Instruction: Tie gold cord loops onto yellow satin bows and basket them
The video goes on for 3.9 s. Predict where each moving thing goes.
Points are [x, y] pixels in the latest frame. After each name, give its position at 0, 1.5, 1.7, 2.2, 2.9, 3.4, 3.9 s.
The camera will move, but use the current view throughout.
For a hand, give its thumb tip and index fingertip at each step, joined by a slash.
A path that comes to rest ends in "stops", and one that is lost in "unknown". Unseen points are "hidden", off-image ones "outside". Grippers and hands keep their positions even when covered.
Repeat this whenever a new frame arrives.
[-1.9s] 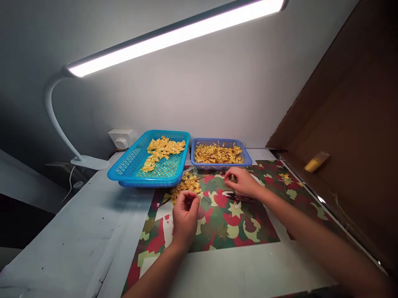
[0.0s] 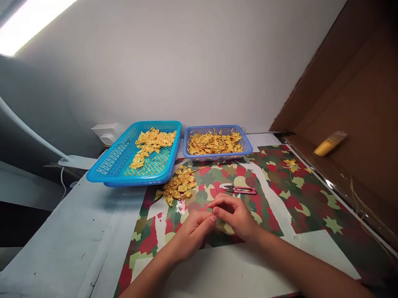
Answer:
thin gold cord: [213, 212] [211, 206] [210, 205] [211, 205] [210, 202] [206, 210] [202, 202]
left hand: [217, 215]/[205, 238] [212, 205]/[209, 220] [209, 204]/[208, 219] [209, 204]/[208, 217] [211, 202]/[209, 220] [207, 200]/[202, 215] [202, 197]/[199, 213]
right hand: [211, 209]/[208, 210] [213, 206]/[211, 210] [213, 205]/[211, 207] [213, 206]/[213, 199] [214, 202]/[214, 209] [214, 210]/[210, 212] [209, 219]/[200, 204]

